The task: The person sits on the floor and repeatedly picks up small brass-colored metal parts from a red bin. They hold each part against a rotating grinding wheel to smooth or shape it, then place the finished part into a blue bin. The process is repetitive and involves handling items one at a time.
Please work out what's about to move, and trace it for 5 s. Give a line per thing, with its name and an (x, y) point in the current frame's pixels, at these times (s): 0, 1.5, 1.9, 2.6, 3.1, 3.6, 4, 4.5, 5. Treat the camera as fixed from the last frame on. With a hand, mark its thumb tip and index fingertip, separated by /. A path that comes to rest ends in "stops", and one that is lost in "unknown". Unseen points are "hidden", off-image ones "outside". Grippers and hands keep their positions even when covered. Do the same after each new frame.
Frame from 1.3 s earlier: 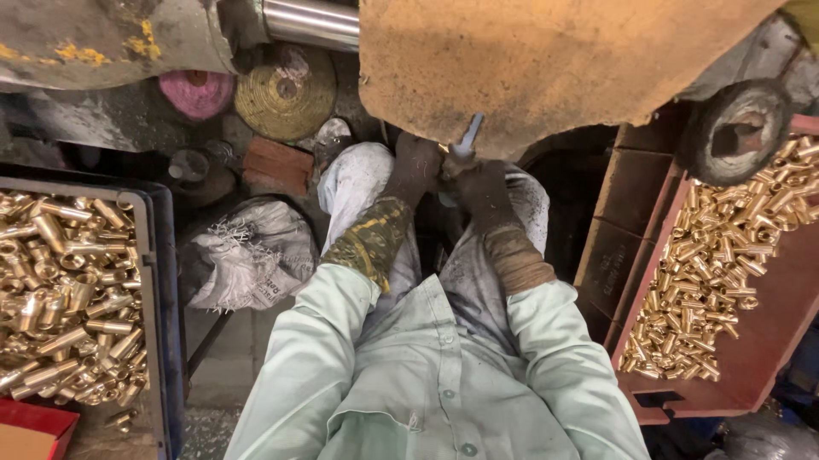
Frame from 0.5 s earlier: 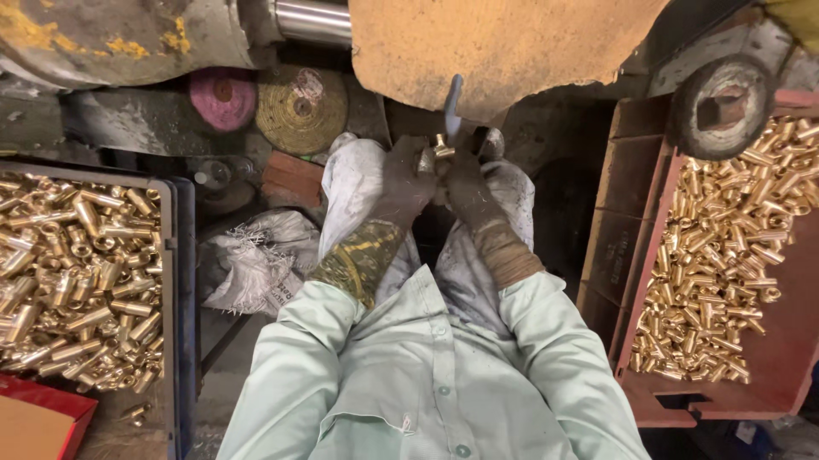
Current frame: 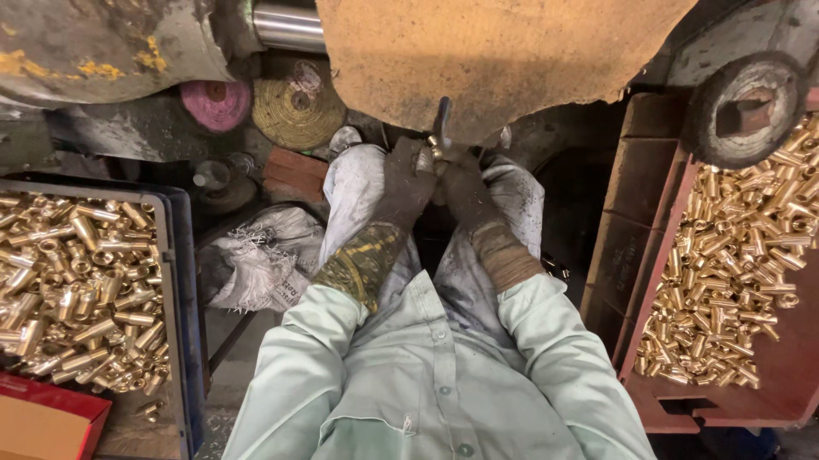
small brown abrasive stone piece: (742, 118) hidden (759, 121) (458, 184) (454, 190) (611, 168) (736, 147) stops
left hand: (429, 150)/(425, 148) (125, 264)/(114, 258) (191, 239)/(181, 230) (436, 194)/(443, 199) (441, 201)/(445, 202) (415, 239)/(425, 220) (381, 245)/(395, 237) (362, 238)/(371, 231) (368, 244)/(372, 219)
right hand: (438, 162)/(431, 162) (588, 163)/(595, 148) (726, 128)/(797, 84) (445, 188)/(472, 165) (446, 183)/(461, 165) (598, 167)/(637, 146) (741, 178)/(792, 163) (653, 278)/(688, 244) (698, 289)/(706, 266)

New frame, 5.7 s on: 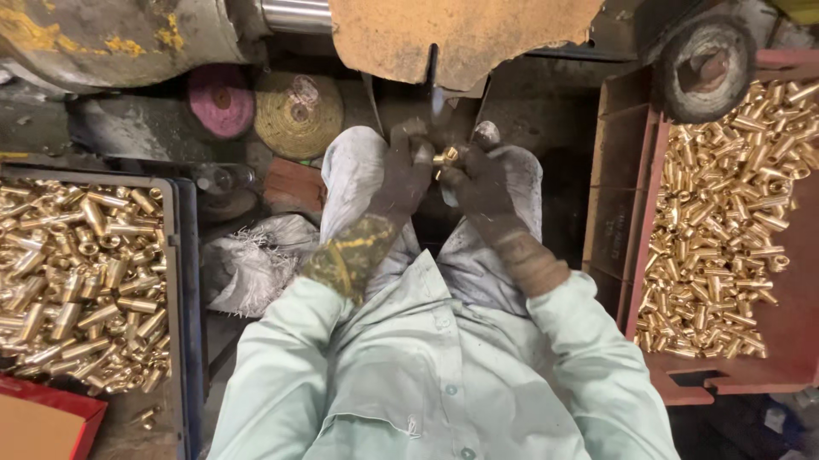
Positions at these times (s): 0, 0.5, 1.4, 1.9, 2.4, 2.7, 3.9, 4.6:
small brass tee fitting: (445, 157) (446, 138) (452, 143) (444, 156) (446, 147) (450, 142) (456, 147) (459, 169)
left hand: (426, 143)/(419, 123) (422, 124)/(416, 112) (430, 127)/(429, 121) (427, 130)/(431, 129) (429, 128)/(431, 123) (428, 133)/(433, 127) (432, 131)/(430, 106) (432, 137)/(443, 142)
right hand: (445, 172)/(448, 154) (446, 143)/(449, 132) (452, 143)/(450, 132) (443, 151)/(438, 142) (439, 161)/(442, 137) (450, 144)/(444, 137) (455, 152)/(449, 121) (458, 176)/(464, 171)

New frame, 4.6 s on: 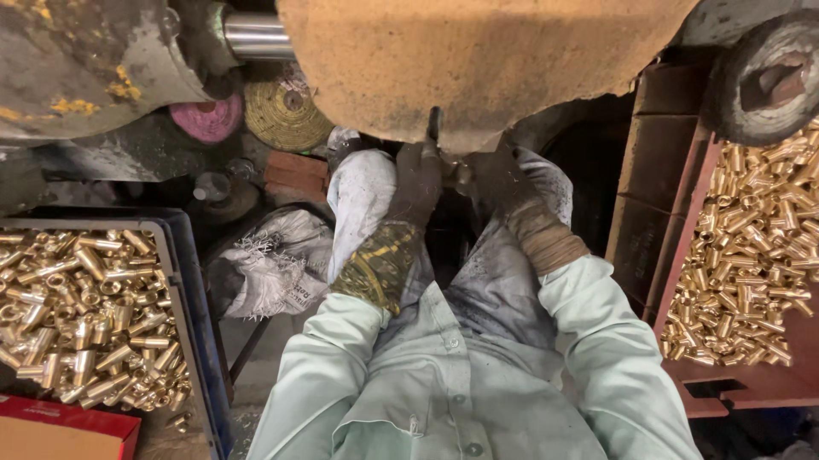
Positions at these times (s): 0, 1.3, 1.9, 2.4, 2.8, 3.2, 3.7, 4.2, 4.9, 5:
small brass tee fitting: (461, 172) (428, 195) (439, 148) (429, 146) (431, 149) (434, 153) (439, 182) (437, 151) (430, 144) (433, 143)
left hand: (430, 141)/(443, 144) (412, 153)/(415, 134) (427, 126)/(424, 113) (423, 128)/(418, 111) (420, 130)/(417, 114) (418, 126)/(421, 118) (441, 188)/(432, 169) (430, 128)/(444, 138) stops
right hand: (460, 179)/(467, 171) (442, 202)/(437, 181) (454, 165)/(444, 144) (455, 173)/(452, 162) (454, 177)/(461, 180) (446, 173)/(439, 171) (450, 201)/(449, 163) (450, 160)/(444, 164) (461, 177)/(449, 156) (455, 172)/(449, 156)

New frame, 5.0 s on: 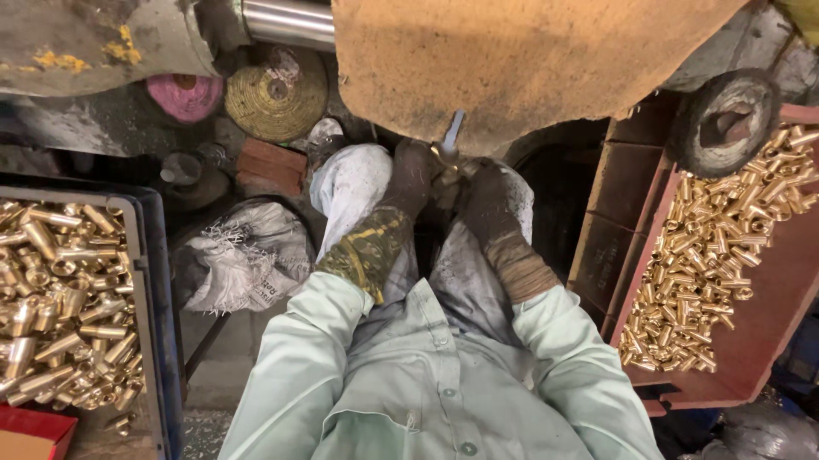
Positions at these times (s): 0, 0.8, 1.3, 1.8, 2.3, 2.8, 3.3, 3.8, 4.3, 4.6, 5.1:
small brass tee fitting: (436, 152) (447, 308) (455, 307) (449, 325) (435, 193) (439, 182) (442, 172) (430, 147) (428, 145) (443, 209) (438, 273)
left hand: (433, 142)/(441, 149) (434, 268)/(445, 269) (430, 271)/(446, 265) (443, 338)/(445, 299) (426, 164)/(428, 164) (420, 137)/(420, 125) (430, 151)/(431, 146) (419, 145)/(429, 120) (420, 157)/(421, 147) (435, 190)/(426, 179) (417, 269)/(416, 245)
right hand: (459, 180)/(454, 165) (442, 357)/(444, 289) (451, 356)/(469, 276) (433, 353)/(468, 307) (427, 210)/(427, 194) (432, 177)/(425, 163) (437, 180)/(438, 165) (438, 178)/(434, 181) (425, 172)/(429, 166) (431, 230)/(428, 217) (428, 288)/(430, 253)

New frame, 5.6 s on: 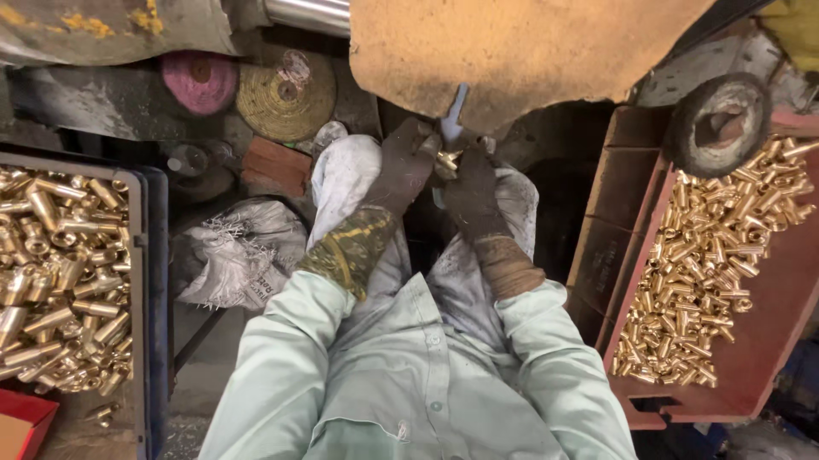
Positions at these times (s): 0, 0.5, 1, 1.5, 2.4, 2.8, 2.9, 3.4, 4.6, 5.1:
small brass tee fitting: (448, 160) (438, 150) (438, 154) (454, 154) (442, 144) (411, 299) (393, 314) (285, 333) hidden hidden
small brown abrasive stone piece: (719, 129) (719, 129) (719, 129) (719, 129) (719, 129) hidden hidden hidden (730, 131) (542, 190)
left hand: (435, 141)/(435, 141) (430, 146)/(435, 146) (430, 142)/(430, 139) (436, 147)/(435, 138) (434, 127)/(436, 127) (387, 308)/(395, 287) (371, 326)/(377, 304) (276, 357)/(256, 338) (236, 242)/(232, 226) (448, 229)/(447, 213)
right hand: (440, 165)/(460, 142) (438, 169)/(437, 172) (432, 166)/(436, 159) (448, 161)/(461, 131) (435, 172)/(445, 155) (412, 312)/(417, 258) (397, 328)/(400, 269) (304, 344)/(277, 282) (711, 150)/(769, 117) (534, 204)/(571, 161)

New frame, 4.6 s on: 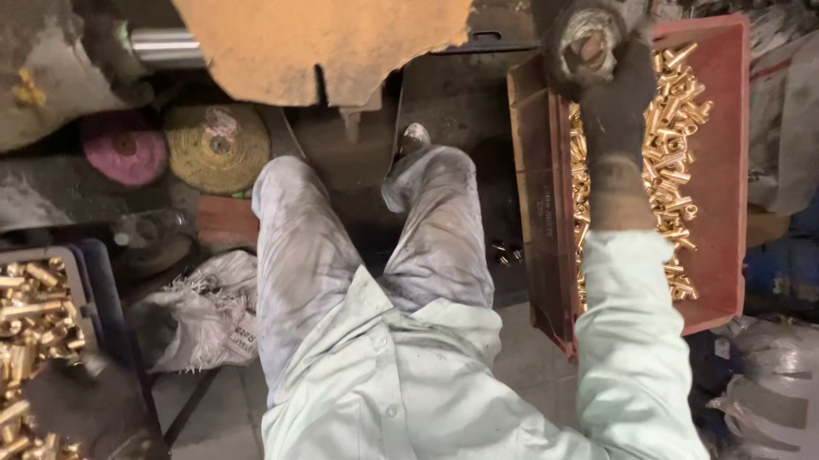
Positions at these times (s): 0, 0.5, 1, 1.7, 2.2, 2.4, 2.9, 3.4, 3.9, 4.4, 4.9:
small brass tee fitting: hidden hidden hidden hidden hidden hidden (576, 198) (421, 226) (369, 169) (360, 166) (366, 174)
small brown abrasive stone piece: (589, 51) (447, 147) (366, 165) (410, 135) hidden hidden hidden (589, 62) stops
left hand: (172, 267)/(162, 251) (376, 206)/(373, 193) (360, 180)/(356, 171) (361, 184)/(369, 181) (314, 222)/(327, 216) (303, 225)/(315, 221) (329, 216)/(337, 208) (349, 213)/(364, 199) (347, 161)/(334, 150) (341, 138)/(339, 133) (354, 144)/(337, 124)
right hand: (574, 70)/(608, 28) (438, 159)/(458, 111) (357, 163)/(372, 142) (409, 149)/(415, 129) (617, 99)/(627, 94) (619, 156)/(624, 155) (570, 204)/(596, 187) (414, 249)/(410, 211) (370, 179)/(364, 149) (365, 158)/(374, 160) (390, 182)/(383, 183)

